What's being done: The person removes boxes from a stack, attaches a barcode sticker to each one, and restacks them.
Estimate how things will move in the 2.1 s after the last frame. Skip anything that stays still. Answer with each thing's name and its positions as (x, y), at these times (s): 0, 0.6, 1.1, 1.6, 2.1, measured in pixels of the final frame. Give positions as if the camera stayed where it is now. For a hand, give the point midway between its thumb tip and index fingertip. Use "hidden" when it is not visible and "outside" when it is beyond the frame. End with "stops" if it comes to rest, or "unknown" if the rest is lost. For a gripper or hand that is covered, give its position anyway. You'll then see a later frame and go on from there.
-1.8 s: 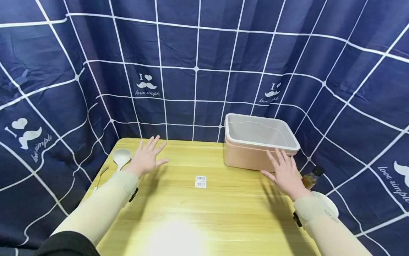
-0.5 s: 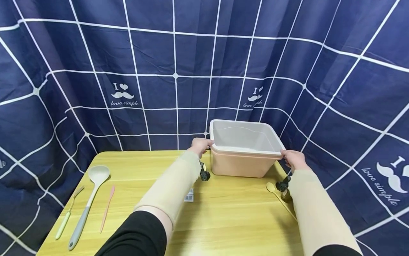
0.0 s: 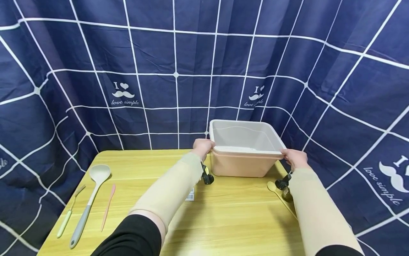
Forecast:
white plastic bin: (246, 137) (246, 135) (247, 134) (248, 125) (214, 99)
left hand: (221, 145) (221, 142) (221, 138) (217, 124) (172, 109)
right hand: (289, 151) (292, 147) (294, 142) (301, 126) (269, 105)

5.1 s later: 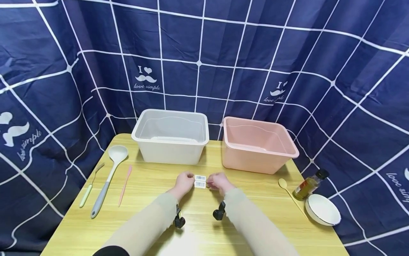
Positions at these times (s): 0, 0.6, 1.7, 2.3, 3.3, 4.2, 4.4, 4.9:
barcode sticker: (200, 178) (204, 171) (203, 172) (204, 173) (208, 169) (208, 173) stops
barcode sticker: (200, 185) (205, 178) (203, 177) (203, 179) (201, 183) stops
light blue sticker backing sheet: (200, 181) (204, 174) (203, 175) (203, 176) (201, 180) (200, 183) stops
left hand: (199, 179) (204, 174) (208, 173) (208, 176) (202, 181) (211, 174) (214, 174) (210, 179)
right hand: (212, 182) (215, 173) (209, 172) (211, 171) (217, 169) (218, 172) stops

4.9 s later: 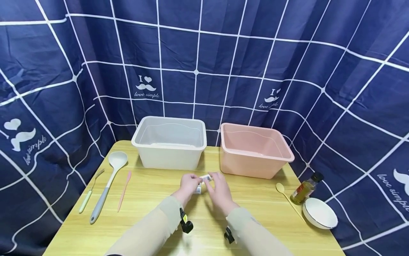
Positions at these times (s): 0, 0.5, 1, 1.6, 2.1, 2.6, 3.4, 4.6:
barcode sticker: (206, 178) (216, 188) (235, 185) (250, 171) (253, 167) stops
left hand: (207, 182) (218, 191) (236, 190) (254, 178) (257, 175) (258, 175) (259, 175) (256, 173)
right hand: (212, 178) (227, 191) (247, 188) (262, 173) (263, 168) (263, 167) (263, 166) (264, 169)

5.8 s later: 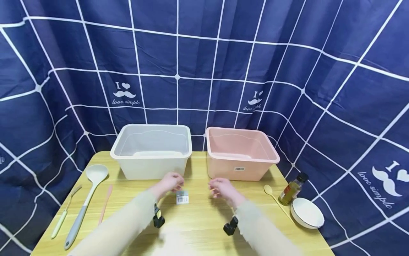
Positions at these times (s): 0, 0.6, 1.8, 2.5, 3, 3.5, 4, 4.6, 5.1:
barcode sticker: (182, 200) (183, 200) (189, 194) (193, 196) (197, 194) (198, 193) (200, 193) (197, 193) (187, 193)
light blue sticker backing sheet: (182, 197) (183, 197) (187, 188) (189, 192) (187, 192) (185, 192) (182, 195) hidden hidden
left hand: (190, 183) (181, 199) (194, 193) (194, 195) (189, 196) (186, 197) (182, 193) (199, 194) (198, 197)
right hand: (215, 185) (196, 198) (194, 196) (200, 195) (205, 194) (208, 194) (210, 194) (204, 193) (200, 192)

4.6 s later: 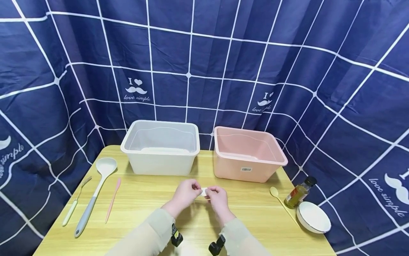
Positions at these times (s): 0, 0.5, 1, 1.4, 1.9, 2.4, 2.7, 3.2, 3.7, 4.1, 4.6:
barcode sticker: (204, 191) (195, 191) (186, 191) (174, 190) (161, 175) (159, 170) (160, 168) stops
left hand: (207, 193) (206, 195) (187, 195) (174, 192) (163, 178) (161, 170) (162, 167) stops
right hand: (211, 192) (208, 190) (198, 194) (186, 191) (170, 181) (167, 176) (168, 175) (169, 174) stops

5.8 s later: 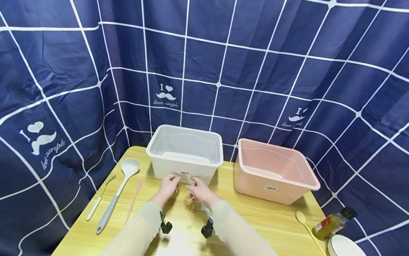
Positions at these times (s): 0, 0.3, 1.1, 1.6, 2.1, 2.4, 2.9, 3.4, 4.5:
white plastic bin: (185, 154) (185, 154) (185, 154) (185, 144) (222, 128) (260, 128) (293, 138) (288, 149) (279, 158)
barcode sticker: (185, 173) (185, 173) (185, 173) (184, 166) (221, 149) (259, 149) (289, 160) (286, 170) hidden
left hand: (185, 179) (160, 174) (153, 151) (148, 142) (181, 122) (222, 124) (258, 133) (256, 144) (250, 159)
right hand: (195, 184) (214, 183) (226, 163) (230, 155) (273, 135) (318, 139) (356, 154) (347, 165) (328, 179)

